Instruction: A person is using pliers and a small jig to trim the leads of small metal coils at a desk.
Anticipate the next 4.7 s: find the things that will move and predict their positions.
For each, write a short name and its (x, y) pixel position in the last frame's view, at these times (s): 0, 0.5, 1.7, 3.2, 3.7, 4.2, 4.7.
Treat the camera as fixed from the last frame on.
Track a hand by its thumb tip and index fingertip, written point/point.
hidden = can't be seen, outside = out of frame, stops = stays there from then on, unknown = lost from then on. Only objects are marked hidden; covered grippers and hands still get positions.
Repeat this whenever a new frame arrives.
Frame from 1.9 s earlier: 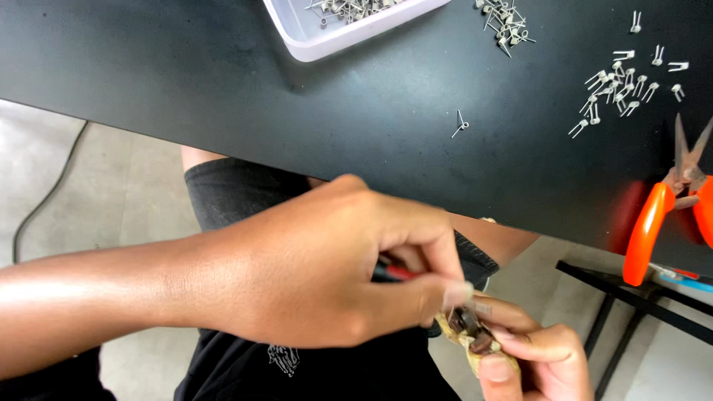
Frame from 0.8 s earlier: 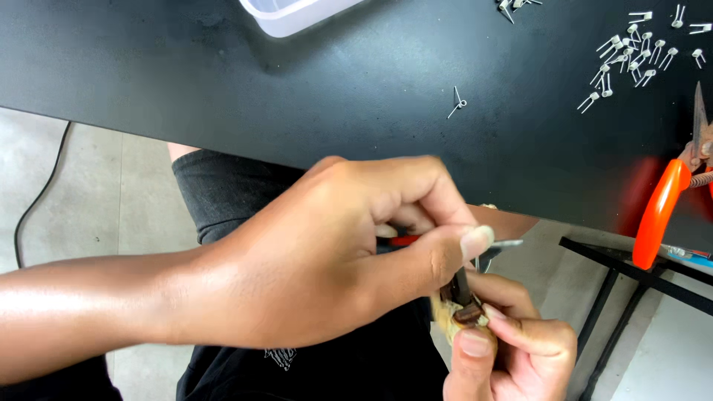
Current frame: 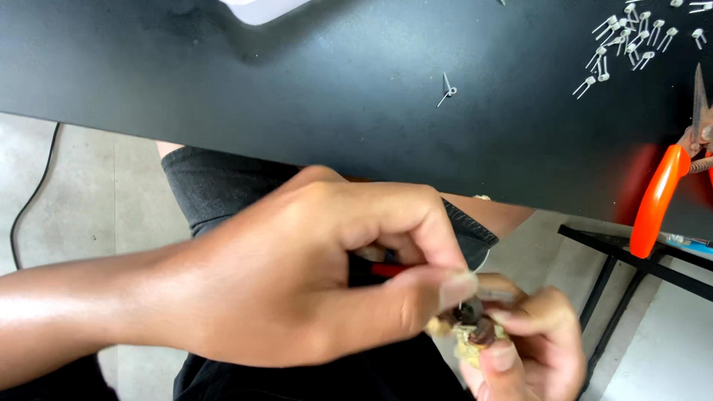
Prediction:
red and black screwdriver jig: (390, 270) (415, 326) (435, 315) (385, 331) (421, 135) (335, 268) (380, 248)
pliers with yellow wrapped handles: (475, 332) outside outside (440, 251) (454, 265) stops
small metal coil spring: (475, 292) hidden (472, 390) (479, 348) (443, 210) (421, 127) (421, 127)
left hand: (449, 274)/(444, 275) outside/(452, 355) (466, 376)/(485, 378) (474, 357)/(483, 339) (401, 120)/(415, 139) (372, 285)/(402, 270) (402, 265)/(413, 258)
right hand: (497, 346)/(499, 326) outside (477, 389)/outside (420, 259)/(441, 219) (507, 196)/(502, 187) (455, 143)/(439, 125) (458, 141)/(435, 122)

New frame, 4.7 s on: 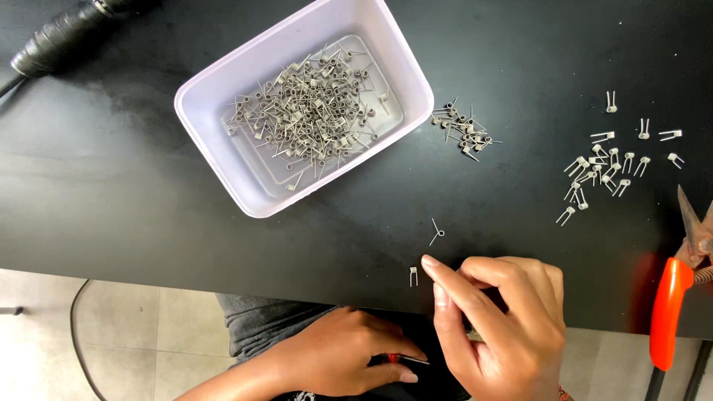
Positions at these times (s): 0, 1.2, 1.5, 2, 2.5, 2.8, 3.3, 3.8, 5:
red and black screwdriver jig: (394, 356) (401, 392) outside (440, 380) (453, 391) (382, 383) (388, 367) (442, 332) (445, 348)
pliers with yellow wrapped handles: (461, 389) (461, 389) (461, 389) (461, 343) outside outside outside outside (482, 397)
small metal coil spring: (439, 232) (485, 378) outside (444, 381) (458, 390) (447, 373) (451, 357) (435, 330) (443, 350)
left hand: (415, 379)/(427, 365) (416, 390)/(429, 383) outside (424, 378)/(437, 383) (433, 398)/(443, 393) (430, 386)/(442, 376) (436, 367)/(444, 364) (420, 342)/(433, 304) (417, 358)/(448, 346)
right hand: (451, 275)/(428, 261) (492, 381)/(469, 368) outside/(460, 393) (450, 339)/(463, 323) outside/(518, 383) outside outside outside outside

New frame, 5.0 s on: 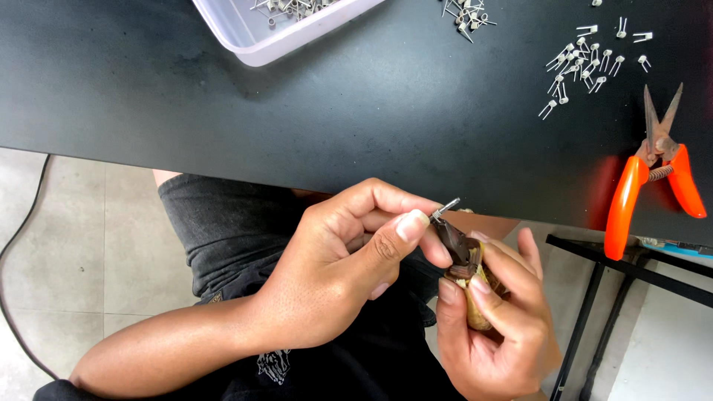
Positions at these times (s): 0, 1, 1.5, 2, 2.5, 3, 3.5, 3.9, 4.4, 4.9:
red and black screwdriver jig: (439, 212) (438, 215) (441, 203) (452, 213) (382, 217) (435, 244) (405, 245) (392, 246) (444, 221) (462, 232)
pliers with yellow wrapped handles: (468, 267) (461, 277) (470, 285) (471, 293) (473, 293) (475, 292) (478, 295) (482, 281) stops
small metal coil spring: (436, 216) (434, 221) (440, 205) (446, 214) (438, 213) (443, 246) (453, 243) (454, 231) (444, 225) (458, 235)
left hand: (413, 219)/(440, 215) (412, 220)/(434, 224) (434, 214)/(438, 186) (446, 225)/(437, 198) (423, 205)/(429, 201) (410, 233)/(446, 248) (445, 272)/(450, 219) (434, 236)/(437, 181) (421, 229)/(438, 220) (453, 246)/(450, 219)
right hand: (454, 286)/(477, 290) (468, 293)/(484, 287) (461, 296)/(495, 303) (463, 305)/(494, 307) (460, 301)/(495, 308) (468, 304)/(499, 297) (473, 311)/(503, 303) (478, 296)/(506, 293) (468, 297)/(497, 295) (475, 298)/(504, 295)

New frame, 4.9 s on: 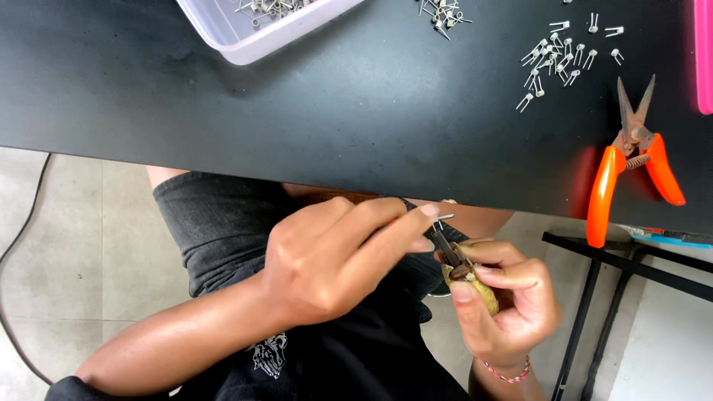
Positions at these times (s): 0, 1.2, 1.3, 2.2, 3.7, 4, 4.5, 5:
red and black screwdriver jig: (439, 218) (378, 234) (381, 234) (361, 266) (407, 304) (383, 274) (347, 285) (352, 236)
pliers with yellow wrapped handles: (463, 274) (465, 288) (466, 295) (465, 308) (442, 312) (453, 315) (454, 294) (438, 292)
small metal coil spring: (436, 222) (436, 229) (438, 234) (422, 263) (416, 290) (413, 295) (393, 315) (420, 239)
left hand: (431, 232)/(427, 206) (421, 229)/(423, 196) (427, 234)/(425, 225) (409, 279)/(408, 263) (399, 286)/(402, 289) (397, 287)/(408, 293) (398, 299)/(387, 314) (407, 235)/(399, 250)
right hand: (459, 286)/(487, 283) (460, 301)/(489, 298) (460, 310)/(490, 307) (477, 323)/(494, 314) (438, 340)/(447, 308) (459, 337)/(478, 309) (467, 308)/(475, 301) (450, 309)/(467, 298)

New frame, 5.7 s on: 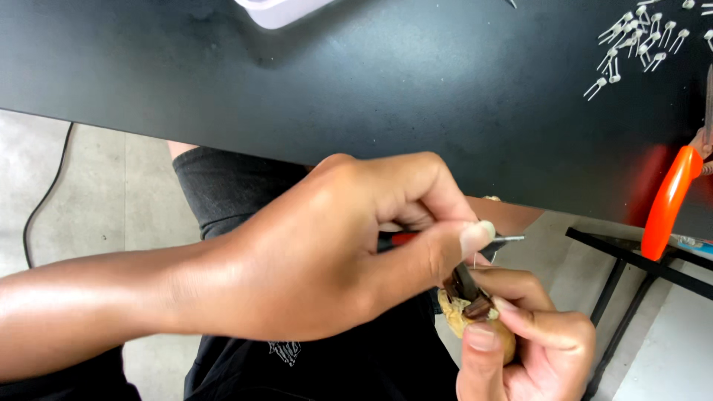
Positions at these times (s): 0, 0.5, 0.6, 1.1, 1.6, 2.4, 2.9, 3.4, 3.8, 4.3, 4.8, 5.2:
red and black screwdriver jig: (405, 238) (413, 257) (418, 258) (387, 269) (438, 343) (444, 309) (447, 303) (441, 303) (415, 307) (422, 313) (477, 240) (584, 157)
pliers with yellow wrapped handles: (474, 309) (490, 312) (491, 310) (499, 323) outside outside (543, 400) (531, 371) (512, 368) (454, 247) (459, 257) (459, 257)
orange-handled snips: (697, 156) (697, 156) (697, 156) (697, 156) (697, 156) (697, 156) (697, 156) (697, 156) (697, 156) (697, 156) outside (602, 222)
small metal coil spring: (485, 245) (502, 254) (503, 253) hidden hidden outside (494, 376) (497, 378) (483, 368) (527, 354) (579, 276) (703, 154)
left hand: (472, 240)/(461, 250) (485, 257)/(455, 266) (484, 257)/(455, 265) (449, 301)/(455, 282) outside/(475, 368) (485, 384)/(495, 375) (494, 375)/(518, 367) (486, 372)/(505, 351) (468, 365)/(490, 343) (501, 354)/(524, 337) (570, 260)/(574, 261) (657, 126)/(698, 160)
right hand: (482, 333)/(512, 317) (501, 338)/(532, 325) (501, 338)/(533, 325) (514, 342)/(530, 321) outside outside (495, 373)/(529, 370) (469, 353)/(516, 346) (436, 354)/(500, 343) (429, 262)/(464, 214) (702, 162)/outside (635, 290)/(667, 194)

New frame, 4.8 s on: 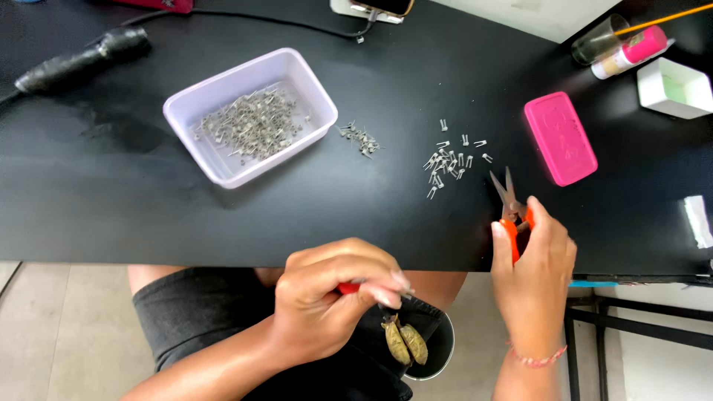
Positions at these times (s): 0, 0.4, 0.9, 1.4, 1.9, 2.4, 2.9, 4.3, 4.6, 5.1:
red and black screwdriver jig: (352, 287) (405, 236) (406, 232) (405, 227) (361, 233) (313, 265) (332, 329) (325, 316) (321, 318) (326, 322)
orange-handled snips: (514, 216) (442, 273) (437, 276) (440, 278) (527, 212) (515, 211) stops
small metal coil spring: (404, 295) (454, 226) (453, 221) (455, 220) (407, 216) (359, 213) (355, 205) hidden hidden hidden
small bunch of metal coils: hidden hidden hidden hidden hidden hidden hidden (369, 148) (361, 160) (366, 196)
left hand: (396, 287)/(400, 288) (433, 216)/(447, 229) (434, 212)/(444, 225) (440, 211)/(447, 223) (341, 232)/(363, 238) (342, 240)/(360, 216) (352, 335)/(361, 337) (344, 318)/(350, 318) stops
right hand: (502, 228)/(533, 201) (459, 305)/(475, 249) (448, 310)/(464, 259) (453, 301)/(462, 249) (509, 219)/(552, 181) (418, 250)/(401, 241) (380, 247)/(365, 228) (380, 163)/(374, 149) (374, 167)/(362, 156) (383, 198)/(377, 184)

